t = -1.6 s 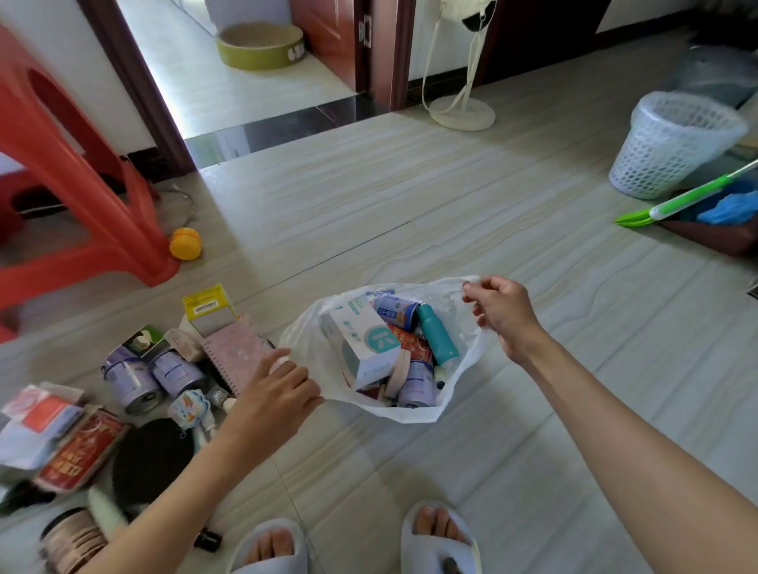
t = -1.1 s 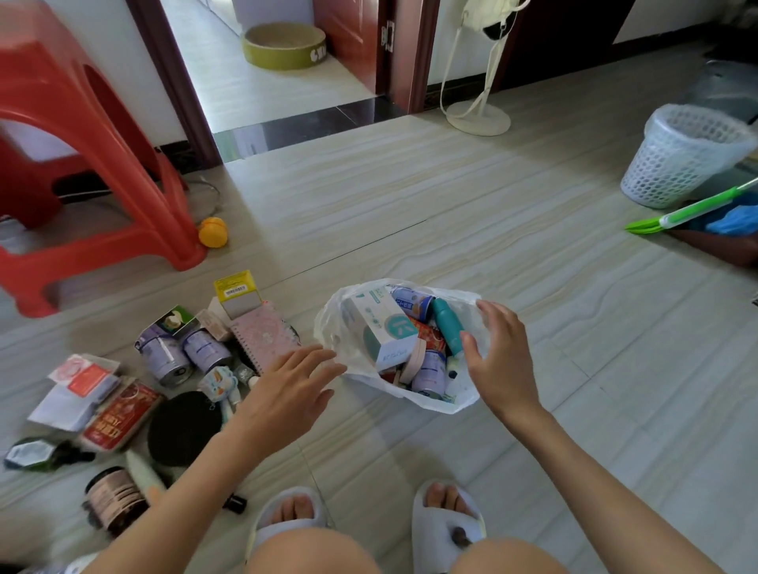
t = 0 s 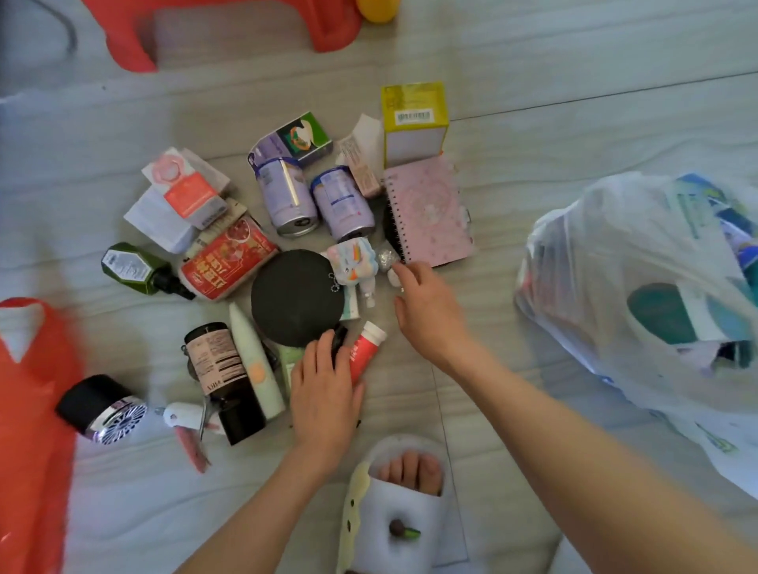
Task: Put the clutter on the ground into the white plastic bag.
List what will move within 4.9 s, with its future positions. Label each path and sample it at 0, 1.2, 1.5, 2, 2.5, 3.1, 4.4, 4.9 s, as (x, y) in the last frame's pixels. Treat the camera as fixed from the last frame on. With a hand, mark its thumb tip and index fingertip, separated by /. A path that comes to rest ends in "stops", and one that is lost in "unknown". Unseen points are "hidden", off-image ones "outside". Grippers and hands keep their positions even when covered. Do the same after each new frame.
white plastic bag: (651, 308) (651, 308) (651, 308) (651, 308) (651, 308) (646, 315) (619, 307) (620, 311)
red tube with white cap: (364, 352) (352, 370) (378, 338) outside (729, 314) (724, 266) (715, 421) (715, 421)
small black tube: (338, 340) (335, 372) (347, 362) outside (746, 290) (714, 238) (756, 246) outside
small clear bottle with white cap: (391, 267) (425, 314) (546, 321) outside outside hidden outside hidden
left hand: (360, 405)/(341, 364) (355, 391)/(342, 364) (393, 377)/(380, 340) outside outside (740, 281)/(736, 254) outside outside
right hand: (400, 297)/(396, 267) (425, 310)/(433, 294) (544, 308)/(543, 275) outside outside outside outside outside

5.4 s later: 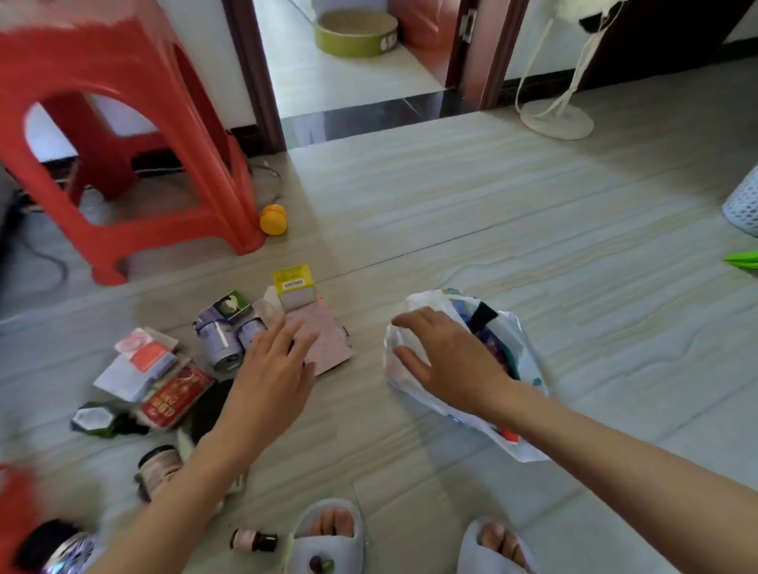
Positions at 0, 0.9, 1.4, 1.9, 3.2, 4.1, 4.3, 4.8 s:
round coasters with mug print: (210, 411) (228, 412) (218, 396) (390, 318) (483, 339) stops
small colorful cartoon pouch: (265, 381) (264, 380) (298, 368) (502, 309) hidden hidden hidden hidden
left hand: (309, 363)/(314, 337) (234, 447)/(231, 410) (201, 407)/(203, 396) (362, 306)/(369, 308) (415, 363)/(410, 317) (424, 313)/(436, 312) (406, 326)/(414, 304) (226, 477)/(226, 440)
right hand: (392, 345)/(393, 325) (265, 382)/(278, 382) (291, 372)/(306, 370) (500, 298)/(518, 301) (582, 348)/(578, 364) (565, 304)/(569, 292) (554, 301)/(556, 287) (306, 400)/(313, 367)

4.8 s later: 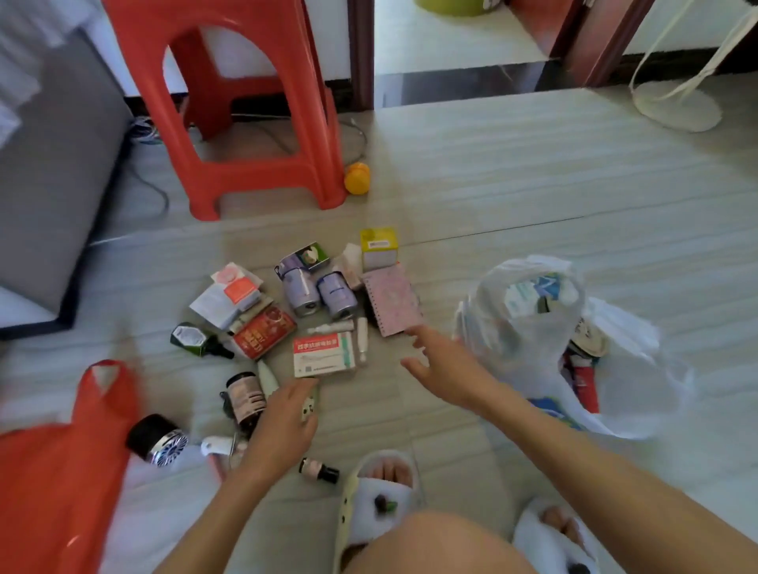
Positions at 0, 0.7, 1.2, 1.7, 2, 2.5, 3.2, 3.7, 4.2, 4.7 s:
white and red medicine box: (323, 353) (330, 356) (368, 335) (618, 281) (610, 305) (573, 306) (560, 293) stops
small white spray bottle: (362, 338) (365, 339) (419, 334) (628, 339) (621, 353) (586, 346) (643, 365) stops
brown bottle with pink label: (246, 400) (246, 400) (246, 400) (246, 400) (246, 400) (246, 400) (246, 400) (246, 400) (247, 392) (270, 397)
pale green tapered tube with orange spot: (268, 379) (268, 379) (268, 379) (268, 379) (268, 379) (268, 379) (268, 379) (268, 379) (271, 387) (293, 403)
small green packet: (309, 405) (309, 405) (309, 405) (309, 405) (309, 405) (309, 405) (309, 405) (309, 405) (312, 419) (347, 389)
left hand: (315, 411)/(315, 378) (321, 374)/(323, 332) (372, 362)/(353, 314) (625, 311)/(589, 248) (621, 321)/(589, 282) (570, 316)/(574, 301) (495, 329)/(505, 302) (294, 427)/(294, 397) (290, 409)/(237, 385) (295, 437)/(263, 381)
right hand: (400, 356)/(405, 326) (374, 375)/(370, 365) (426, 344)/(426, 342) (657, 337)/(647, 324) (649, 345)/(650, 354) (597, 342)/(599, 329) (538, 377)/(529, 347) (359, 404)/(351, 369) (311, 426)/(325, 407) (346, 402)/(352, 390)

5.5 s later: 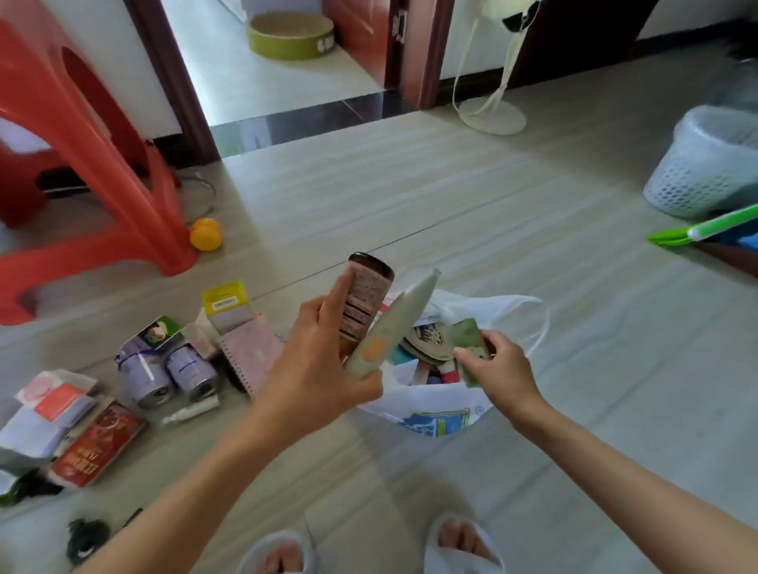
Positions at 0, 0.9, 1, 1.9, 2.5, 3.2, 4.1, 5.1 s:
white plastic bag: (432, 373) (432, 373) (411, 361) (405, 361) (427, 343) (433, 362) (414, 366) (429, 359)
white and red medicine box: (403, 308) (403, 308) (403, 308) (403, 308) (403, 308) (427, 304) hidden (410, 308)
small white spray bottle: (485, 357) (485, 357) (485, 357) (485, 357) (485, 357) (485, 357) (485, 357) (450, 374)
brown bottle with pink label: (362, 299) (424, 321) (425, 320) (442, 343) (447, 359) (446, 401) stops
pale green tapered tube with orange spot: (393, 322) (444, 347) (444, 346) (462, 377) (455, 387) hidden hidden hidden
small green packet: (469, 347) (458, 363) (473, 409) stops
left hand: (385, 372)/(350, 261) (425, 364)/(439, 310) (424, 363)/(440, 309) (430, 367)/(478, 343) (444, 391)/(469, 374) (371, 329)/(413, 301) (454, 348)/(456, 333) (374, 354)/(402, 334)
right hand: (456, 346)/(460, 336) (453, 369)/(464, 370) (450, 381)/(459, 380) (518, 359)/(509, 365) (525, 294)/(524, 288) (517, 316)/(510, 320) (515, 329)/(509, 335) (468, 368)/(471, 357)

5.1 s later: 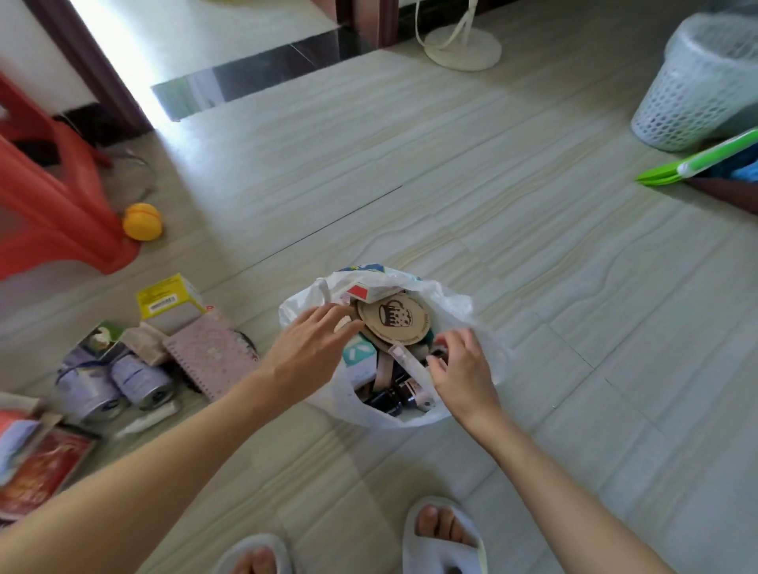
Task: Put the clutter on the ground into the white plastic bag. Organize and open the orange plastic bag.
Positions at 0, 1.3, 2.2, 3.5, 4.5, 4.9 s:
white plastic bag: (388, 349) (384, 349) (381, 338) (362, 286) stops
small white spray bottle: (411, 365) (472, 466) (359, 300) (359, 300) hidden hidden
left hand: (323, 353)/(353, 327) (366, 400)/(360, 385) (295, 279)/(291, 295) (277, 195)/(246, 134) unknown
right hand: (432, 355)/(435, 341) (492, 464)/(513, 474) (423, 327)/(441, 308) (418, 188)/(426, 178) unknown

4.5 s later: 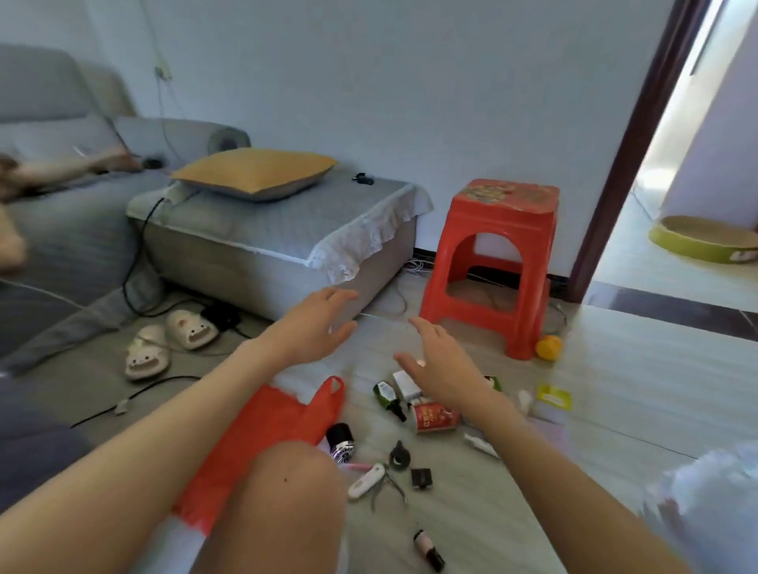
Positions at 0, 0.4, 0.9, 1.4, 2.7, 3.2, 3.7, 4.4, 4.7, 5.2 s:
orange plastic bag: (255, 438) (255, 438) (243, 428) (380, 360) (643, 448) (577, 426) (543, 418) (546, 389) (543, 391) (513, 414)
left hand: (354, 323)/(357, 291) (336, 378)/(332, 354) (322, 404)/(320, 397) (433, 353)/(437, 348) (540, 435)/(518, 432) (547, 386)/(553, 385) (558, 360)/(559, 362) (553, 347)/(570, 349) (571, 350)/(554, 359) (555, 330)/(538, 350)
right hand: (395, 349)/(408, 313) (368, 391)/(379, 367) (383, 404)/(388, 387) (445, 293)/(450, 311) outside/(754, 378) (700, 346)/(670, 351) (633, 354)/(631, 351) (629, 365)/(618, 363) (647, 363)/(645, 353) (584, 406)/(579, 393)

